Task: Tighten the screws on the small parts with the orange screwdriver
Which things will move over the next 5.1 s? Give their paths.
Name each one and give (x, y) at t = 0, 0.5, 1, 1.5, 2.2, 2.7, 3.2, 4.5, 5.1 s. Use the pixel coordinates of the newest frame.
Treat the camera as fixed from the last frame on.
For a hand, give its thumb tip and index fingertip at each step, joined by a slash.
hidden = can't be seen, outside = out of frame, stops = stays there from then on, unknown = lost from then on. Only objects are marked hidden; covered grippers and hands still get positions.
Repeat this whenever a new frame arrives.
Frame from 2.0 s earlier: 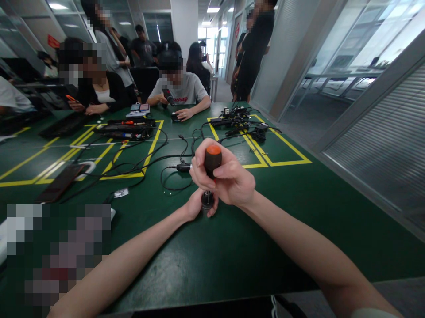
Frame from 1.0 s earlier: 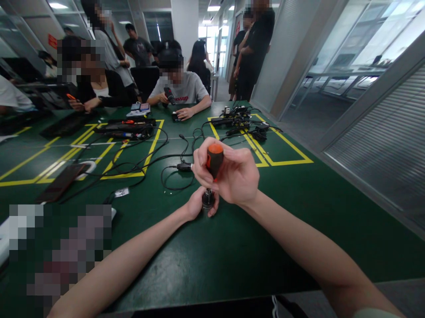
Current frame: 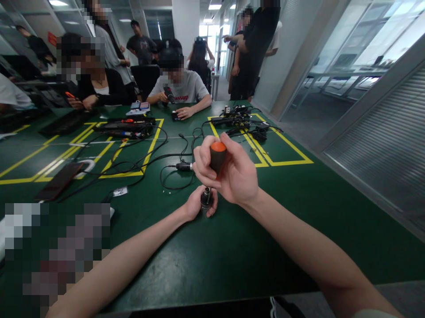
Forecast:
right hand: (218, 120)/(211, 158) (219, 120)/(210, 158) (221, 124)/(203, 156) (223, 127)/(203, 156) (216, 132)/(209, 155) (221, 129)/(211, 148) (218, 123)/(211, 152) (216, 117)/(208, 155) (217, 119)/(208, 157)

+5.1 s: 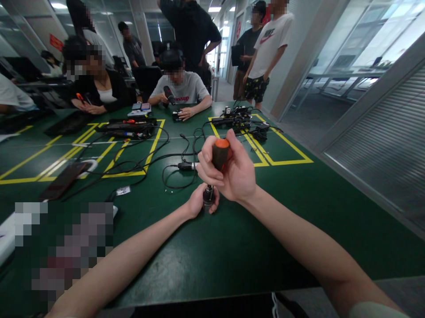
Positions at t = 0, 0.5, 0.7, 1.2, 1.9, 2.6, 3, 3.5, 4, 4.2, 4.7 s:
right hand: (220, 119)/(211, 155) (223, 124)/(206, 154) (223, 128)/(209, 158) (220, 119)/(211, 160) (220, 123)/(209, 152) (214, 120)/(208, 155) (219, 120)/(210, 154) (220, 120)/(213, 153) (219, 122)/(213, 164) (217, 126)/(210, 156) (224, 115)/(220, 150)

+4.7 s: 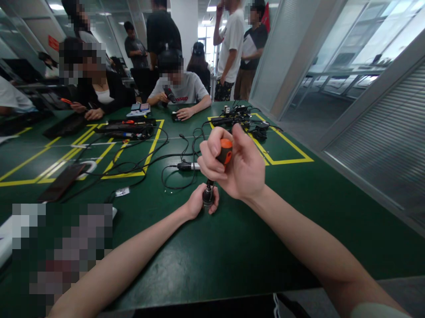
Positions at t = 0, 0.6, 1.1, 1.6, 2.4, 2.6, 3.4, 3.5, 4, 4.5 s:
orange and black screwdriver: (224, 155) (225, 154) (225, 155) (221, 155) (215, 165) (217, 168) (217, 163) stops
right hand: (222, 115)/(218, 150) (220, 114)/(220, 146) (226, 109)/(220, 150) (225, 112)/(217, 151) (221, 128)/(208, 146) (217, 141)/(210, 159) (205, 172)/(204, 157) (205, 173)/(204, 157) (212, 176)/(199, 150) (204, 168)/(206, 158)

